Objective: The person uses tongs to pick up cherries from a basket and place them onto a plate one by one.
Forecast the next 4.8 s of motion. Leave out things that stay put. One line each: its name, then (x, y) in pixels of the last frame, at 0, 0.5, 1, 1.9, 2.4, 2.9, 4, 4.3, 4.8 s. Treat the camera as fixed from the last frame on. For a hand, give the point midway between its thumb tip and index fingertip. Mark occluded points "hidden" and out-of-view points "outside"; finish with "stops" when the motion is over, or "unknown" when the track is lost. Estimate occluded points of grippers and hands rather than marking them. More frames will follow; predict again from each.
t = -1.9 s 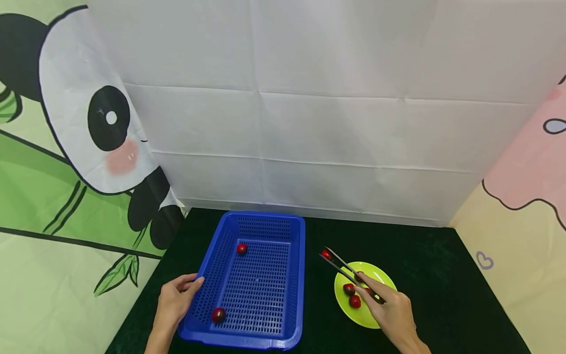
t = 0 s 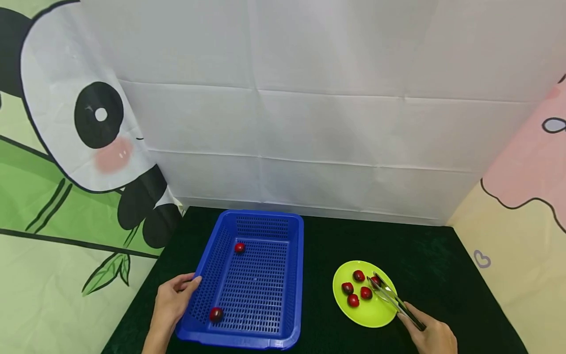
metal tongs: (395, 301) (396, 300) (397, 299) (388, 282) (379, 273) (361, 263) (319, 260) (307, 263) (287, 270)
red cherry: (374, 281) (373, 283) (375, 284) (376, 296) stops
right hand: (392, 307) (393, 307) (394, 305) (382, 286) (371, 276) (355, 267) (317, 264) (305, 266) (285, 272)

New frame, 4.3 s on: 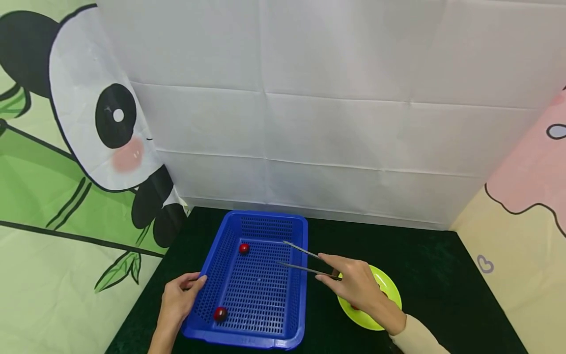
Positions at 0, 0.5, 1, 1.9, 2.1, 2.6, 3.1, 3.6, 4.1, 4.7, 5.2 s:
metal tongs: (312, 264) (292, 270) (279, 279) (266, 287) (264, 287) (258, 292) (253, 297) (253, 298) (252, 300) (251, 301) (258, 297)
right hand: (309, 266) (290, 272) (275, 279) (256, 287) (253, 287) (247, 293) (242, 298) (243, 299) (241, 301) (239, 303) (247, 299)

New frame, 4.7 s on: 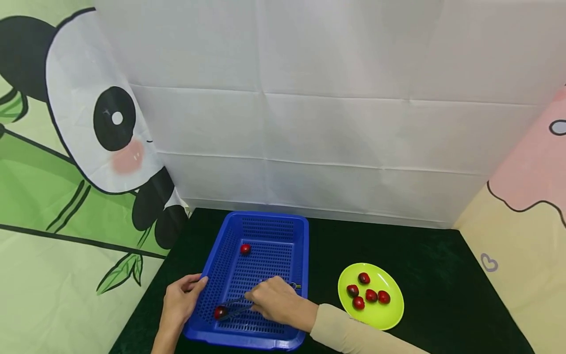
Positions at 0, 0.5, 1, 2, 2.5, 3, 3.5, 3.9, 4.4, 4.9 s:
metal tongs: (252, 302) (260, 298) (272, 291) (288, 285) (299, 280) (312, 275) (329, 273) (347, 274) (368, 283) (387, 300)
dark red cherry: (220, 313) (226, 307) (236, 294) (250, 280) (262, 271) (277, 262) (295, 255) (313, 254) (335, 259) (355, 274)
right hand: (241, 304) (248, 300) (261, 291) (281, 284) (292, 281) (308, 277) (327, 278) (344, 281) (366, 289) (385, 305)

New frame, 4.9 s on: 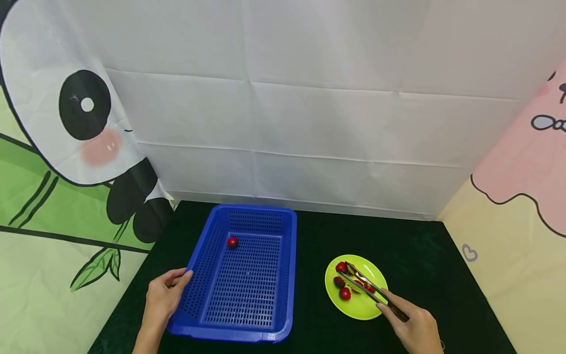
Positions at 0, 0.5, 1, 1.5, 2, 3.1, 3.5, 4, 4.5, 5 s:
metal tongs: (372, 292) (388, 310) (390, 314) (389, 313) (389, 302) (362, 270) (349, 260) (332, 251) (314, 242) (300, 238)
dark red cherry: (341, 267) (355, 287) (358, 294) stops
right hand: (370, 297) (385, 313) (387, 320) (388, 319) (384, 304) (358, 273) (347, 264) (332, 255) (315, 246) (298, 241)

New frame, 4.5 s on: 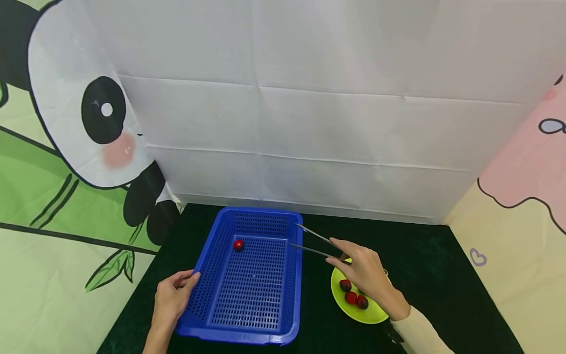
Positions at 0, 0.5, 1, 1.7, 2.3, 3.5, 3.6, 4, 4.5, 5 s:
metal tongs: (320, 246) (305, 242) (295, 239) (284, 239) (277, 241) (266, 245) (265, 245) (263, 245) (257, 248) (252, 250)
red cherry: (239, 245) (239, 245) (239, 245) (239, 245) (239, 245) (239, 245) (239, 245) (239, 245) (229, 247) (224, 249)
left hand: (190, 272) (189, 272) (190, 271) (189, 272) (189, 273) (189, 272) (189, 272) (188, 272) (182, 274) (177, 275)
right hand: (321, 250) (304, 244) (293, 239) (281, 237) (273, 238) (258, 244) (257, 244) (254, 245) (248, 247) (243, 248)

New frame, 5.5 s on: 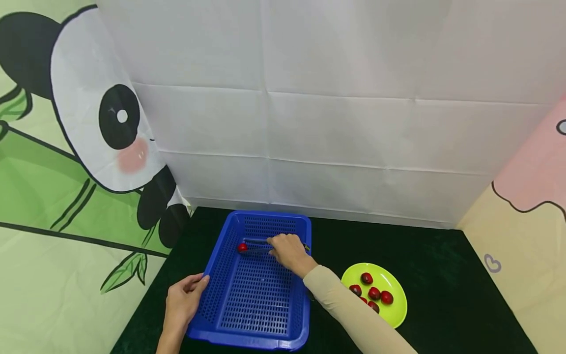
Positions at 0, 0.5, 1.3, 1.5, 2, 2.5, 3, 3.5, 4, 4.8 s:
metal tongs: (269, 247) (271, 248) (283, 240) (286, 240) (294, 242) (303, 245) (315, 249) (329, 255) (355, 264) (404, 285)
red cherry: (242, 248) (245, 248) (253, 238) (256, 237) (263, 235) (273, 234) (286, 235) (299, 237) (323, 241) (372, 257)
right hand: (260, 245) (261, 246) (274, 241) (278, 240) (287, 242) (300, 246) (316, 252) (331, 261) (357, 273) (401, 291)

